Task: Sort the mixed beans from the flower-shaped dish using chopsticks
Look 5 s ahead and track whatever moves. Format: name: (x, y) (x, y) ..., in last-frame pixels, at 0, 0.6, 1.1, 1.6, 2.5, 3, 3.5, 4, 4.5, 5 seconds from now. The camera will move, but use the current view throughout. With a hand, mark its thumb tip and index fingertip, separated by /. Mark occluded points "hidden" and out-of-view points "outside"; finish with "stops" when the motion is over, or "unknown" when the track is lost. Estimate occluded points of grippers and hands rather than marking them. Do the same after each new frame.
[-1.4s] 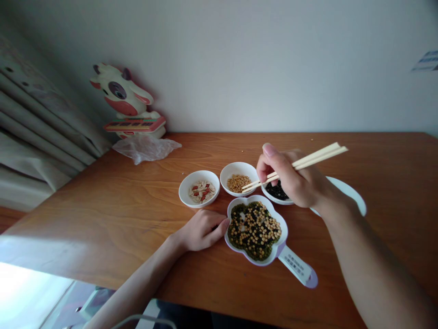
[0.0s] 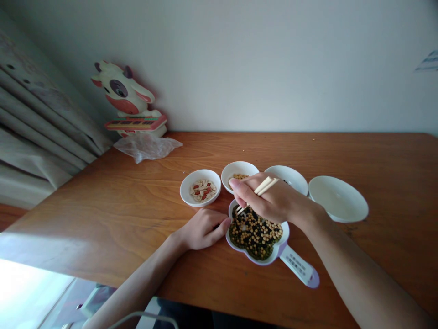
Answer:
pair of wooden chopsticks: (257, 194) (258, 194) (257, 194) (304, 171) (305, 167) (308, 184) (326, 213) (303, 212) (312, 204) (311, 199)
left hand: (232, 223)/(221, 236) (232, 224)/(221, 236) (232, 224)/(221, 236) (231, 223)/(220, 235) (232, 223)/(220, 234) (231, 223)/(221, 235) (231, 223)/(220, 234) (232, 220)/(221, 232) (234, 218)/(232, 231) (229, 220)/(222, 233)
right hand: (229, 182)/(248, 208) (231, 182)/(250, 208) (229, 182)/(249, 208) (267, 155)/(272, 192) (273, 151)/(283, 187) (277, 167)/(285, 199) (328, 187)/(299, 221) (313, 186)/(291, 218) (325, 178)/(301, 211) (323, 175)/(300, 209)

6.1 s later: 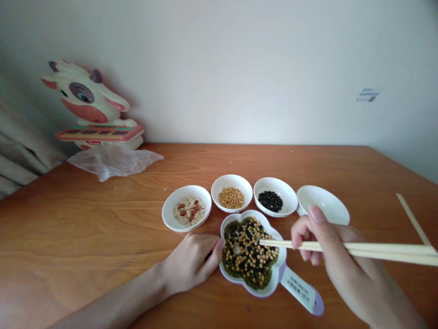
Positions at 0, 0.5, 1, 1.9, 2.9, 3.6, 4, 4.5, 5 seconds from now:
pair of wooden chopsticks: (346, 249) (343, 242) (346, 269) (336, 264) (333, 261) (330, 260) (332, 258) (328, 253) (326, 245)
right hand: (309, 215)/(299, 252) (311, 211)/(296, 247) (330, 228)/(293, 260) (341, 234)/(307, 268) (329, 229)/(298, 260) (320, 229)/(290, 258) (316, 227)/(289, 257) (413, 258)/(315, 249) (401, 243)/(314, 242)

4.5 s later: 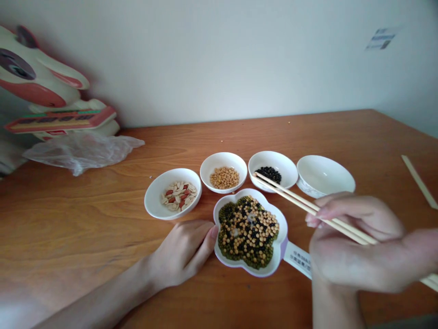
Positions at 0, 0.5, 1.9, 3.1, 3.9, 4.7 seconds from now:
pair of wooden chopsticks: (342, 228) (338, 218) (335, 233) hidden (352, 223) (349, 233)
left hand: (216, 232)/(209, 250) (216, 231)/(208, 251) (216, 231)/(210, 251) (215, 230)/(207, 250) (226, 260)/(212, 216) (230, 263)/(222, 203)
right hand: outside/(324, 224) outside/(322, 216) (327, 199)/(291, 234) unknown

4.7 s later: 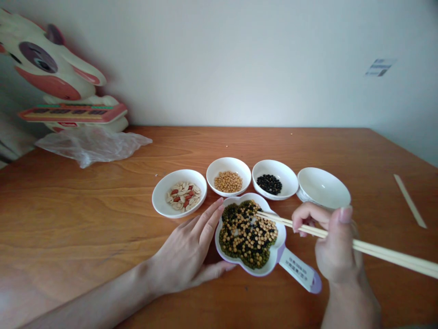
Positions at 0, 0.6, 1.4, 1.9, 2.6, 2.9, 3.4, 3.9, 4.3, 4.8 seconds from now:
pair of wooden chopsticks: (344, 241) (347, 242) (344, 243) (344, 241) (347, 261) (335, 247) (336, 238) (341, 235) (343, 238) (337, 234)
right hand: (351, 214)/(297, 237) (391, 214)/(314, 246) (353, 213)/(305, 246) (322, 205)/(289, 238) (344, 219)/(311, 270) (338, 209)/(305, 257) (342, 206)/(299, 236) (328, 202)/(293, 234) (331, 206)/(293, 236) (324, 202)/(287, 231)

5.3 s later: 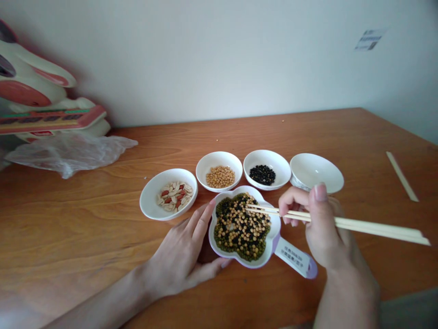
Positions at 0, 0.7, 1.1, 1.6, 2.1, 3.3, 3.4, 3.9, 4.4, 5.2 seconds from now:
pair of wooden chopsticks: (335, 222) (327, 220) (328, 220) (328, 221) (329, 220) (321, 225) (321, 225) (330, 223) (326, 222) (323, 221)
right hand: (319, 189)/(284, 222) (307, 187)/(281, 220) (314, 188)/(281, 220) (311, 188)/(283, 223) (309, 187)/(282, 222) (311, 183)/(264, 206) (313, 184)/(265, 206) (346, 190)/(286, 219) (311, 189)/(280, 223) (306, 189)/(278, 223)

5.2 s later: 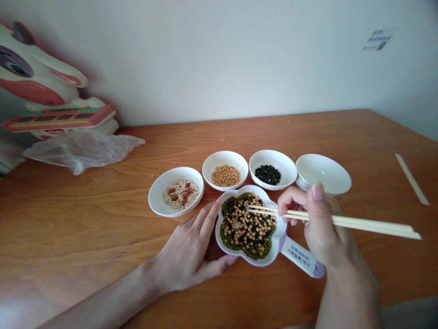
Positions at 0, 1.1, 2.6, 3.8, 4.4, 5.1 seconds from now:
pair of wooden chopsticks: (333, 220) (331, 221) (337, 220) (335, 219) (315, 222) (305, 219)
left hand: (232, 255)/(224, 198) (232, 255)/(225, 198) (231, 255)/(224, 199) (228, 251)/(224, 200) stops
right hand: (316, 188)/(286, 222) (314, 189)/(285, 223) (346, 178)/(277, 201) (358, 175)/(291, 217) (297, 189)/(270, 232) (286, 188)/(268, 230)

